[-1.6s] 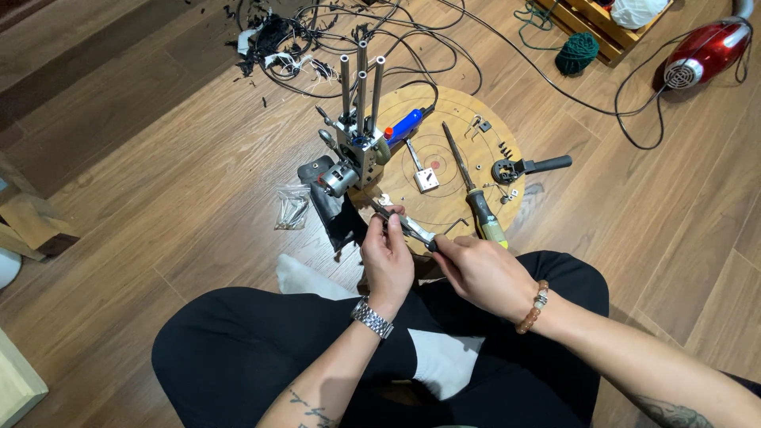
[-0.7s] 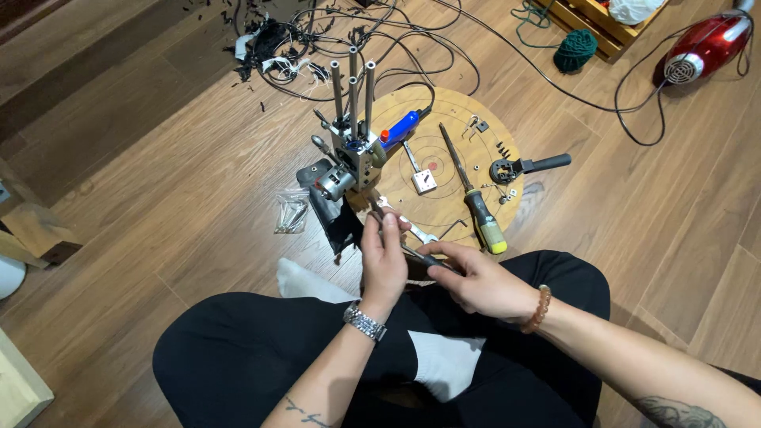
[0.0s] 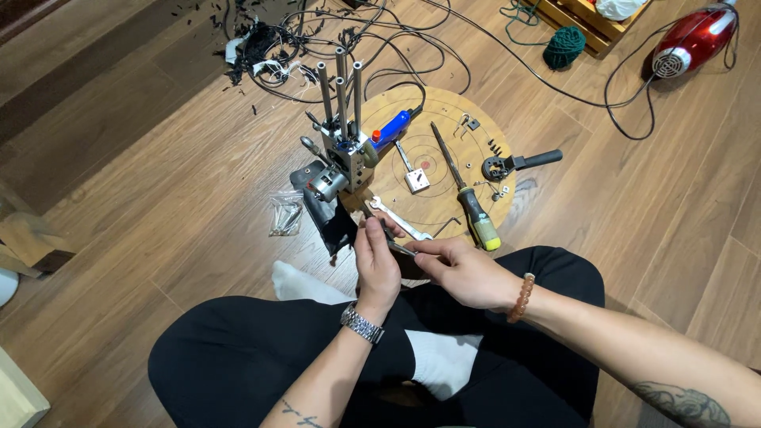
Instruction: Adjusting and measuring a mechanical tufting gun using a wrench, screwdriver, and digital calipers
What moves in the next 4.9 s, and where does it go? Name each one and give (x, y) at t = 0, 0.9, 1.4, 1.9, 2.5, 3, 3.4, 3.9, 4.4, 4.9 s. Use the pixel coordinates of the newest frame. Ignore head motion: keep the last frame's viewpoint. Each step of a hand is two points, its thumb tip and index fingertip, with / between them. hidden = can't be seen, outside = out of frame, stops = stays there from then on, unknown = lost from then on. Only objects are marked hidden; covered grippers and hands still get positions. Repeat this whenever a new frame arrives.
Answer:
black-handled screwdriver: (410, 253) (389, 250) (396, 247) (414, 246) (394, 245) (409, 243) (412, 244) stops
silver metal slider block with rail: (383, 229) (368, 235) (372, 232) stops
thin metal scissor blades: (369, 214) (345, 221) (353, 220) (349, 219) (347, 217) (344, 216) (345, 216) (347, 216) stops
left hand: (366, 221)/(392, 230) (348, 226)/(372, 227) (357, 226)/(380, 227) (355, 226)/(380, 226) (350, 227)/(373, 227) (350, 223)/(374, 223) (352, 224)/(376, 224) (352, 226)/(378, 222) (346, 228)/(379, 219) (350, 226)/(368, 206)
right hand: (416, 251)/(399, 244) (403, 262)/(391, 255) (412, 258)/(411, 258) (409, 251)/(395, 246) (419, 264)/(405, 257) (414, 248)/(401, 245) (416, 246)/(399, 245) (417, 241)/(405, 249) (426, 241)/(407, 247) (424, 237)/(405, 245)

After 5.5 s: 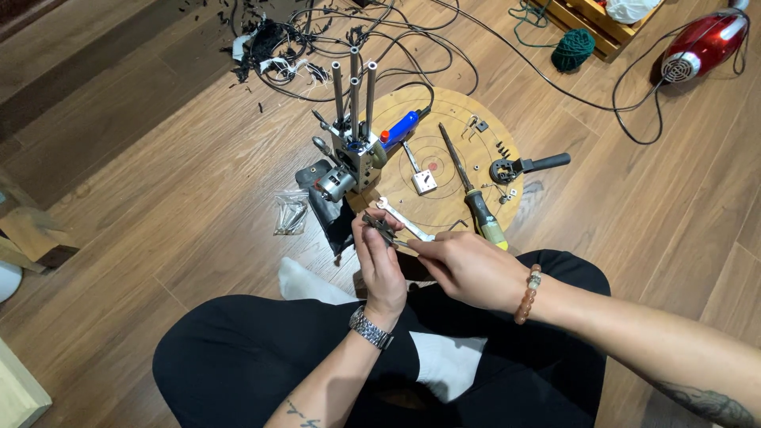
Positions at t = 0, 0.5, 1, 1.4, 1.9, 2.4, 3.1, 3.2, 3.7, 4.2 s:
black-handled screwdriver: (407, 245) (403, 242) (406, 243) (424, 246) (421, 247) (402, 244) (403, 242) (404, 241) (423, 240) (424, 240)
left hand: (366, 230)/(382, 214) (361, 227)/(385, 214) (365, 228)/(395, 225) (358, 228)/(389, 220) (356, 227)/(387, 220) (356, 224)/(384, 221) (358, 227)/(386, 221) (358, 226)/(385, 221) (353, 224)/(383, 218) (352, 223)/(384, 217)
right hand: (419, 258)/(414, 262) (432, 264)/(412, 246) (420, 257)/(416, 261) (421, 254)/(418, 252) (424, 249)/(406, 253) (419, 260)/(415, 264) (430, 251)/(425, 257) (434, 251)/(425, 254) (430, 253)/(427, 242) (431, 250)/(424, 239)

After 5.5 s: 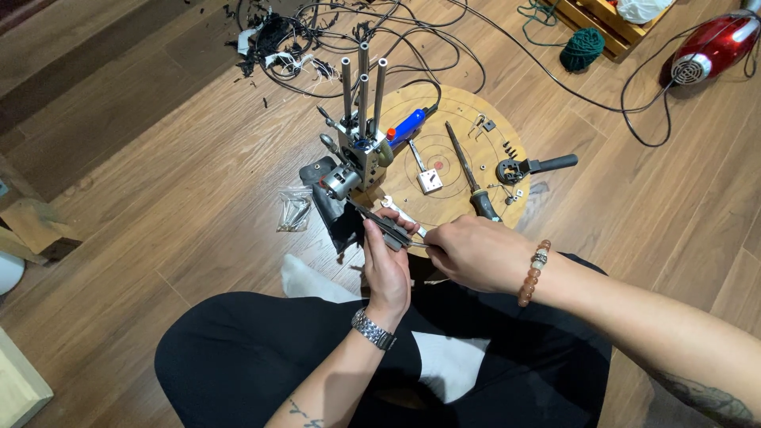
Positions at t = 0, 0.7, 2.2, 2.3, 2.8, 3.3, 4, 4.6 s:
black-handled screwdriver: (422, 245) (428, 243) (427, 233) (429, 233) (429, 235) (436, 226) (433, 230) (427, 235)
right hand: (429, 253)/(445, 260) (438, 251)/(447, 245) (423, 239)/(419, 229) (422, 236)/(416, 222) (414, 241)/(427, 226) (423, 229)/(439, 215) (419, 234)/(435, 220) (429, 231)/(426, 219)

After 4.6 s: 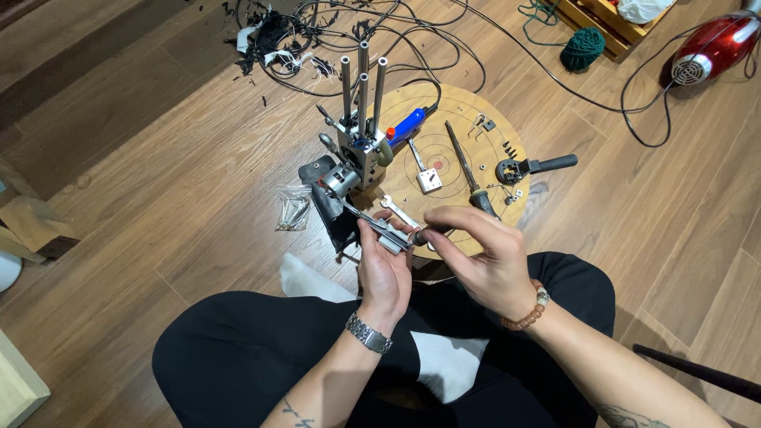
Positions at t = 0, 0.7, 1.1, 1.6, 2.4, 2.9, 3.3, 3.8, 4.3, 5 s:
right hand: (428, 232)/(425, 219) (421, 243)/(410, 219) (424, 237)/(418, 222) (422, 240)/(415, 225) (425, 250)/(416, 234) (426, 247)/(420, 230) (423, 245)/(415, 229) (423, 246)/(418, 226) (428, 240)/(427, 222) (426, 246)/(418, 230)

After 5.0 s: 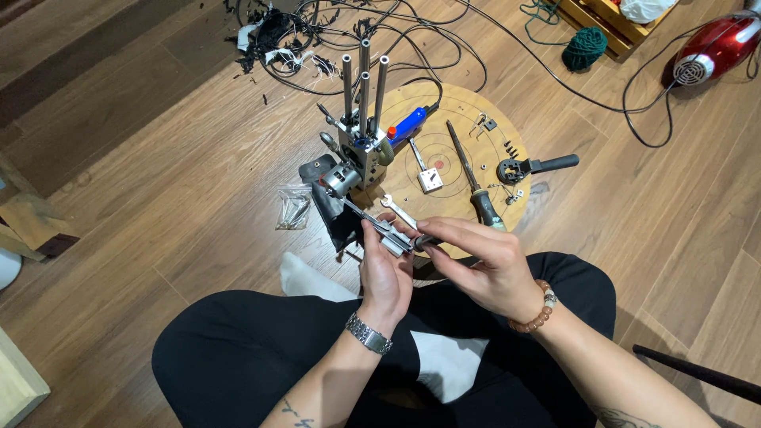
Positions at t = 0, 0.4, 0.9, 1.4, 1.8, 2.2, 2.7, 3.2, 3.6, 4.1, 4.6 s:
black-handled screwdriver: (426, 241) (430, 236) (431, 237) (425, 243) (427, 241) (428, 235) (424, 241) (430, 236) (430, 239) (451, 227) (497, 230)
right hand: (428, 246)/(420, 230) (425, 241)/(418, 220) (430, 245)/(421, 221) (426, 250)/(424, 233) (428, 249)/(427, 229) (429, 242)/(427, 216) (427, 242)/(426, 225) (427, 243)/(419, 218) (425, 246)/(422, 223) (447, 231)/(441, 201) (424, 259)/(423, 253)

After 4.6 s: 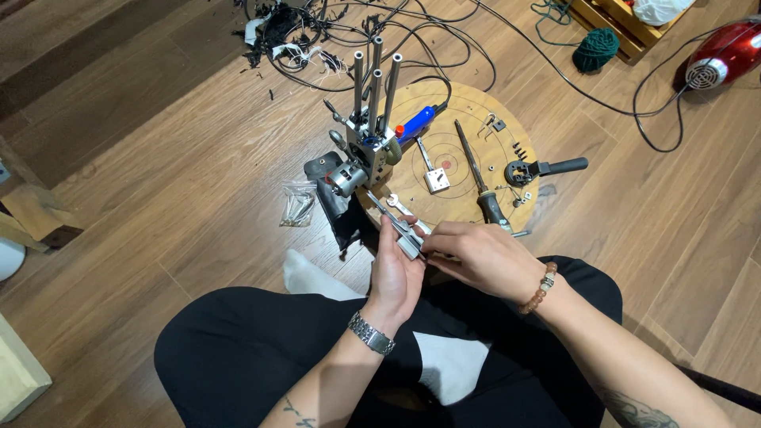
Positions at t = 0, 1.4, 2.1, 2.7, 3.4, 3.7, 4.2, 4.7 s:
black-handled screwdriver: (505, 233) (471, 239) (472, 240) (471, 233) (497, 226) (488, 227) (463, 225) (459, 220)
thin metal scissor blades: (385, 213) (411, 226) (417, 228) (417, 230) (432, 207) (435, 208) (429, 197) (426, 191)
left hand: (380, 217)/(412, 219) (400, 217)/(423, 219) (401, 217)/(421, 218) (398, 214)/(418, 214) (395, 215)/(425, 214) (388, 213)/(425, 216) (389, 213)/(429, 218) (395, 212)/(427, 219)
right hand: (430, 260)/(429, 254) (447, 255)/(446, 249) (448, 256)/(446, 249) (439, 252)/(432, 246) (459, 237)/(451, 228) (456, 237)/(453, 227) (442, 226)/(449, 225) (440, 224)/(450, 223)

